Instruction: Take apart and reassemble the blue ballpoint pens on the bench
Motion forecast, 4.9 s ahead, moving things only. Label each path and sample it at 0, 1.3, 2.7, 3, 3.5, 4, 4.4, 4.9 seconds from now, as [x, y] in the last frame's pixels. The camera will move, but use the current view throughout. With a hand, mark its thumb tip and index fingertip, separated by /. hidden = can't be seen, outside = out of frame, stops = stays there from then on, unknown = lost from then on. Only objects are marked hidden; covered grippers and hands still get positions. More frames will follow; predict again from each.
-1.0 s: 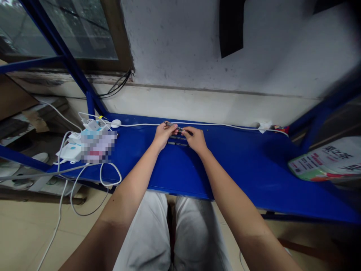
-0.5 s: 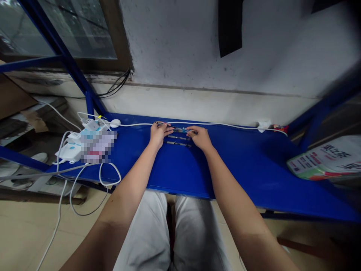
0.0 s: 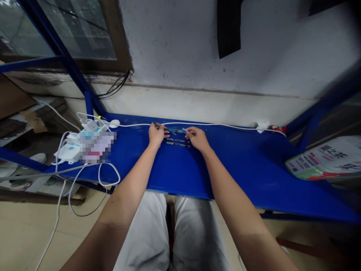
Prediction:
clear ballpoint pen with dark grip: [161, 128] [159, 129] [160, 124] [167, 125] [169, 131] [166, 127] [165, 134] [169, 135]
left hand: [164, 125]/[161, 125] [161, 124]/[159, 125] [164, 119]/[161, 122] [171, 125]/[169, 124] [170, 133]/[172, 133] [167, 133]/[166, 127] [164, 134]/[166, 134] [156, 127]/[158, 129]
right hand: [187, 133]/[184, 131] [186, 137]/[181, 135] [187, 131]/[183, 131] [186, 132]/[183, 131] [190, 134]/[185, 133] [194, 130]/[190, 129] [195, 130]/[190, 130] [192, 132]/[190, 131]

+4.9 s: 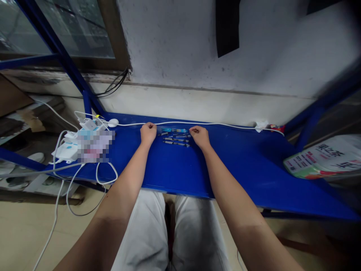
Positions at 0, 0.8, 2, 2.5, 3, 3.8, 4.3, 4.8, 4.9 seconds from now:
clear ballpoint pen with dark grip: [168, 134] [172, 133] [173, 133] [174, 134] stops
left hand: [155, 126]/[157, 128] [163, 131]/[165, 131] [168, 134]/[170, 135] [169, 130]/[170, 133] [169, 131]/[171, 133] [171, 132]/[174, 134] [170, 131]/[172, 134] stops
right hand: [191, 131]/[188, 131] [188, 131]/[184, 131] [179, 133]/[176, 134] [179, 133]/[176, 134] [179, 134]/[176, 134] [180, 133]/[177, 133] [190, 132]/[186, 132] stops

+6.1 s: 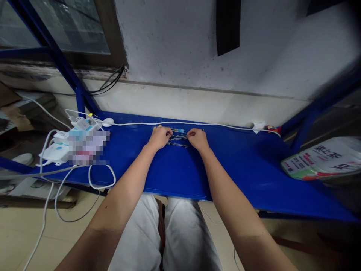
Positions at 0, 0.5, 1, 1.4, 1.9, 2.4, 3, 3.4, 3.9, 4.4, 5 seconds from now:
clear ballpoint pen with dark grip: [178, 134] [177, 134] [177, 134] [177, 134] [177, 134] [176, 134] [175, 134] [171, 134] [170, 132] [164, 127] [164, 126]
left hand: [168, 134]/[173, 136] [171, 136]/[173, 135] [168, 132]/[172, 133] [169, 133]/[172, 135] [170, 134]/[172, 135] [170, 133]/[173, 134] [170, 133]/[172, 137] [165, 133]/[166, 132] [162, 129]/[164, 129] [161, 120]/[159, 124] [161, 120]/[159, 123]
right hand: [190, 136]/[186, 136] [188, 135]/[185, 136] [190, 134]/[185, 133] [188, 134]/[184, 134] [190, 134]/[187, 136] [198, 134]/[193, 135] [197, 135]/[191, 135] [194, 134]/[190, 135] stops

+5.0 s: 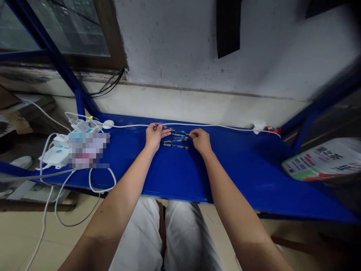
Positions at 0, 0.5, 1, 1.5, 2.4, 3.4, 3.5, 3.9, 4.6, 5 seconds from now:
clear ballpoint pen with dark grip: [164, 128] [165, 127] [155, 128] [154, 128] [160, 129] [168, 126] [168, 125] [169, 126] [171, 125] [172, 126]
left hand: [162, 122]/[160, 125] [165, 123]/[163, 125] [152, 123]/[150, 123] [150, 124]/[149, 125] [156, 125]/[155, 126] [171, 124]/[169, 123] stops
right hand: [192, 135]/[189, 135] [189, 134]/[186, 135] [192, 136]/[187, 135] [190, 137]/[186, 137] [186, 136]/[185, 134] [179, 135]/[176, 134] [178, 135]/[175, 134] [176, 136]/[174, 135] [175, 136]/[174, 136] [175, 133]/[174, 135]

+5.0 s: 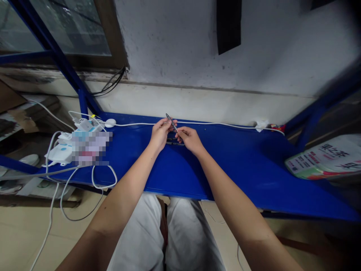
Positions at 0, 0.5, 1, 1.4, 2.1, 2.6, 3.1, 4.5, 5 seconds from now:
clear ballpoint pen with dark grip: [172, 123] [171, 124] [173, 127] [183, 122] [177, 123] [178, 123] [178, 124] [175, 125] [174, 125]
left hand: [173, 121]/[172, 119] [173, 120]/[171, 120] [173, 121]/[172, 122] [172, 120]/[169, 123] [159, 113]/[171, 118] [156, 113]/[172, 119] [156, 114]/[172, 119] [164, 125]/[167, 124] [164, 125]/[165, 125]
right hand: [175, 131]/[175, 133] [176, 130]/[175, 133] [175, 130]/[174, 133] [191, 119]/[180, 121] [193, 121]/[190, 122] [194, 122]/[189, 123] [195, 122]/[191, 122] [184, 127]/[183, 124] [184, 131]/[181, 125]

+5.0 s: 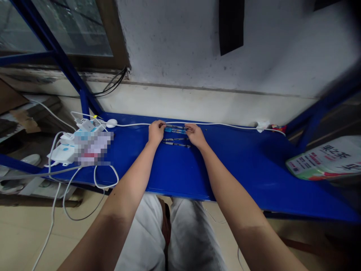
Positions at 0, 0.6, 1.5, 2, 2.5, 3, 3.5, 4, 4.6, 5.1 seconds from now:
clear ballpoint pen with grey grip: [176, 139] [176, 139] [176, 139] [176, 138] [176, 134] [174, 132] stops
left hand: [165, 126]/[167, 125] [168, 132]/[171, 126] [165, 129]/[167, 127] [169, 137]/[172, 138] [171, 135]/[173, 133] [174, 131]/[172, 129] [175, 124]/[174, 123] [173, 119]/[168, 126] [176, 122]/[172, 123] [175, 123]/[172, 124]
right hand: [185, 132]/[182, 126] [186, 133]/[182, 127] [189, 133]/[184, 126] [184, 138]/[180, 138] [186, 136]/[182, 137] [185, 134]/[183, 137] [180, 132]/[177, 136] [179, 133]/[178, 137] [180, 132]/[178, 135] [180, 132]/[177, 134]

